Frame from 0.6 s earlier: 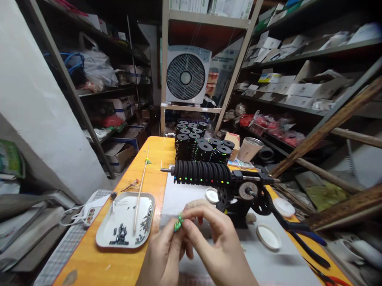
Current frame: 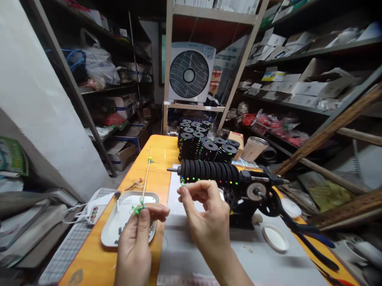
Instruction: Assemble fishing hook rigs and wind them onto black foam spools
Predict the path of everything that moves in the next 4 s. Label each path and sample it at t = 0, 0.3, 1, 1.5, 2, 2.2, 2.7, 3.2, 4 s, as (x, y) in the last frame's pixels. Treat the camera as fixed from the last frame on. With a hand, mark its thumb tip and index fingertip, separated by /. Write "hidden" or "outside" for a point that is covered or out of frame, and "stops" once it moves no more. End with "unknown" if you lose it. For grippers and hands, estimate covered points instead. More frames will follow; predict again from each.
bunch of green hook rigs: (138, 209) (141, 213) (166, 217) (145, 203) (157, 209) (173, 215) (152, 210) (162, 211) (187, 218)
green hook rig: hidden hidden (174, 210) (188, 182) stops
left hand: (149, 208)/(161, 213) (152, 213)/(163, 226) (175, 215)/(183, 221) (154, 202)/(166, 206) (167, 208)/(176, 222) (179, 214)/(187, 216) (164, 207)/(176, 207) (175, 210)/(184, 218) (194, 221)/(204, 220)
right hand: (185, 190)/(189, 192) (183, 189)/(188, 197) (176, 210)/(173, 218) (190, 186)/(196, 192) (190, 204)/(187, 207) (183, 218)/(174, 214) (198, 190)/(201, 188) (200, 210)/(198, 214) (195, 215)/(194, 221)

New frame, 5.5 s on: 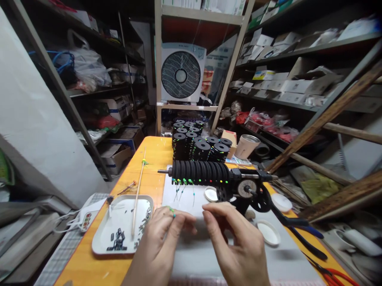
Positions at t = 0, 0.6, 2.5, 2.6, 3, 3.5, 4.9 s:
thin wooden stick: (138, 190) (138, 190) (141, 194) (144, 184) (138, 200) (131, 204) (128, 198)
left hand: (184, 214)/(196, 227) (183, 220)/(193, 213) unknown
right hand: (207, 217)/(202, 214) (195, 203)/(192, 210) (130, 175)/(136, 169) (131, 172)/(137, 167) (128, 200)/(124, 194) (139, 224)/(127, 219) (120, 188)/(119, 194)

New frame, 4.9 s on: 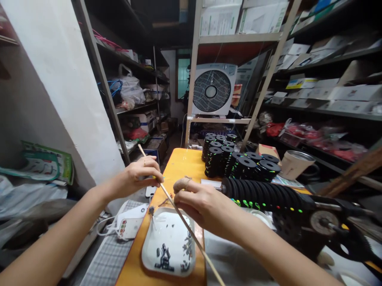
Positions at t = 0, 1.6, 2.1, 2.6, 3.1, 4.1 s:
thin wooden stick: (178, 212) (175, 194) (190, 202) stops
green hook rig: hidden hidden (261, 284) outside outside (274, 208)
left hand: (158, 180)/(161, 183) (177, 170)/(179, 166) (240, 260)/(246, 242) outside outside/(298, 283) (237, 212)/(231, 202)

